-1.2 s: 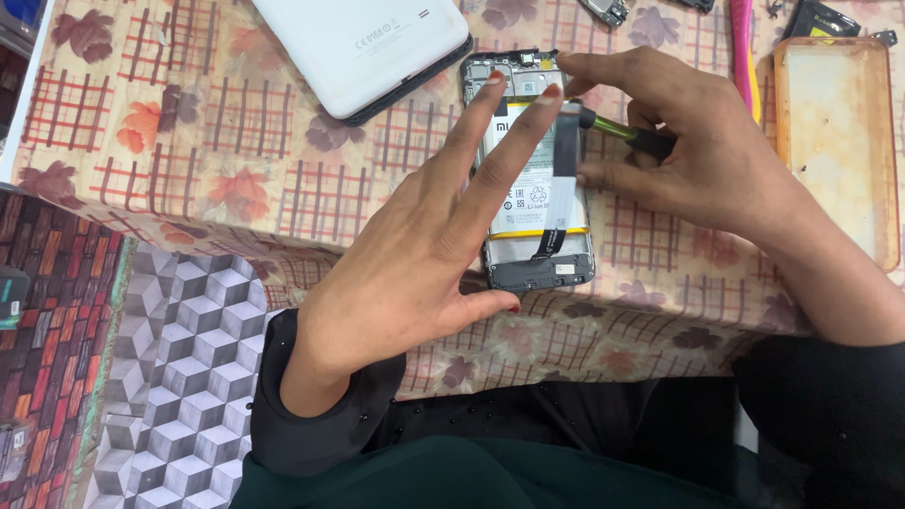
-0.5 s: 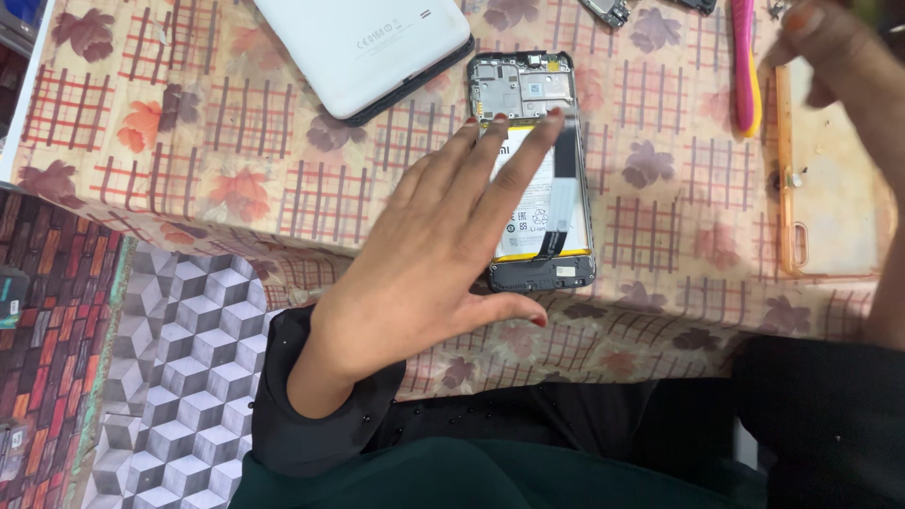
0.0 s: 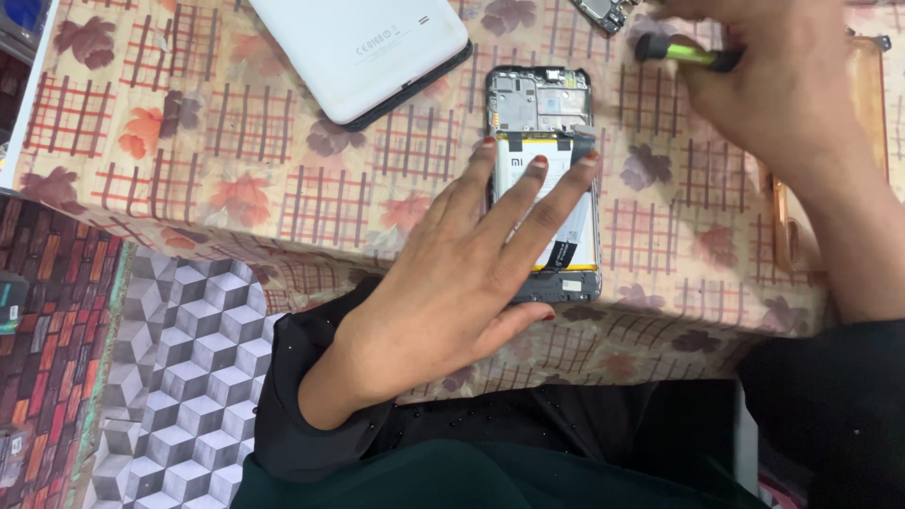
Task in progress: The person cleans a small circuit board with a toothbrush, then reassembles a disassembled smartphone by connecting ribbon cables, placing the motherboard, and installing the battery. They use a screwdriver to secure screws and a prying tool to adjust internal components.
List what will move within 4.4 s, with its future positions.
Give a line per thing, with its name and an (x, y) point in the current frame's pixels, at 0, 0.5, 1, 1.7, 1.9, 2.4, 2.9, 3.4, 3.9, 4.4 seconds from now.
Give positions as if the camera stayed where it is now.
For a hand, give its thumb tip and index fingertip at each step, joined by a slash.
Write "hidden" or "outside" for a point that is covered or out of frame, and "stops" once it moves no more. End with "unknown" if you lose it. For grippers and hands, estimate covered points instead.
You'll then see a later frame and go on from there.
opened smartphone with battery: (544, 184) (563, 199) stops
green and black screwdriver: (714, 59) (680, 91) (688, 98) (794, 20) (776, 38) (667, 68) (651, 76) (638, 89) (676, 116) (682, 127)
phone motherboard: (604, 13) (607, 31) (646, 66) (652, 53) (641, 56) (588, 92) (577, 102) (568, 119) stops
black plastic motherboard cover: (693, 21) (689, 35) (684, 53) (738, 98) stops
left hand: (554, 314)/(583, 169) (550, 322)/(641, 260) (599, 297)/(575, 130) (582, 245)/(554, 99) (579, 233)/(558, 98) (551, 243)/(574, 178) (569, 249)/(574, 197) (571, 257)/(568, 218) (570, 257)/(572, 193) (590, 247)/(598, 172)
right hand: (687, 48)/(675, 15) (661, 101)/(613, 11) (653, 123)/(638, 31) (716, 32)/(720, 20) (703, 36)/(708, 21) (625, 100)/(623, 56) (621, 109)/(618, 82) (616, 109)/(601, 73) (615, 128)/(606, 108) (626, 147)/(605, 125)

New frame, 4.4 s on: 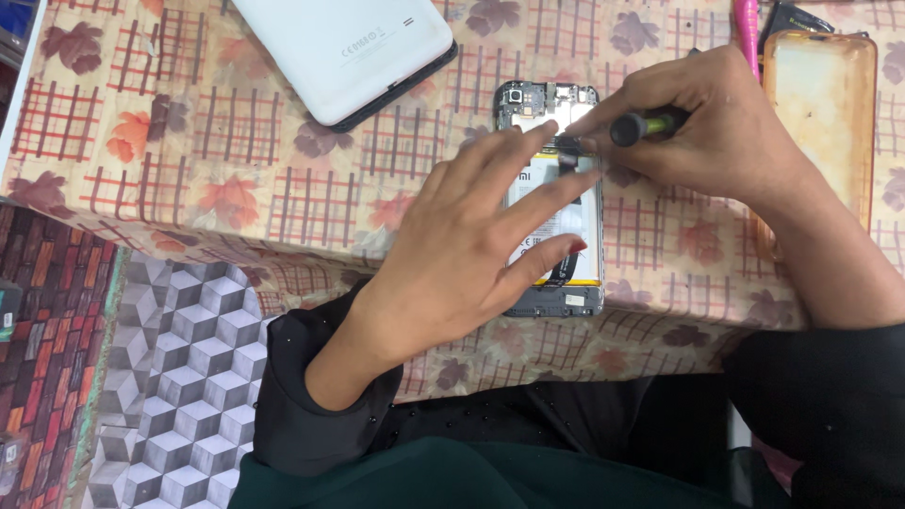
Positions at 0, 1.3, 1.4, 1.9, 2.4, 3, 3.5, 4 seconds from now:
green and black screwdriver: (662, 123) (617, 187) (606, 192) (651, 149) (646, 141) (650, 156) (657, 128) (634, 147)
left hand: (572, 242)/(577, 168) (549, 220)/(538, 152) (543, 216)/(539, 150) (533, 213)/(537, 149) stops
right hand: (609, 144)/(587, 122) (612, 174)/(584, 146) (610, 163)/(584, 144) (615, 168)/(590, 144) (601, 161)/(589, 137) (627, 177)/(601, 155) (619, 148)/(599, 133) (610, 159)/(589, 145)

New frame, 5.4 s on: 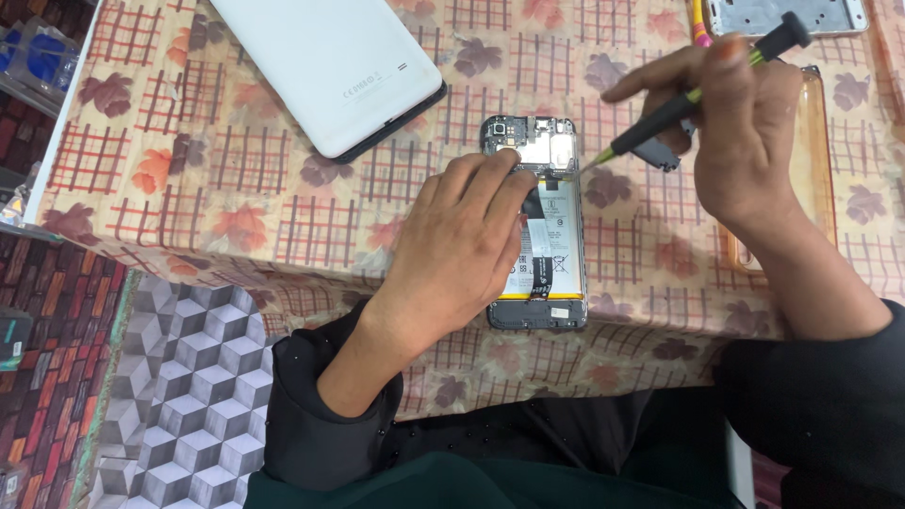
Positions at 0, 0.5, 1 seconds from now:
green and black screwdriver: (693, 100) (662, 109) (653, 124)
right hand: (726, 62)/(631, 117) (667, 82)/(620, 130) (637, 99)/(606, 138)

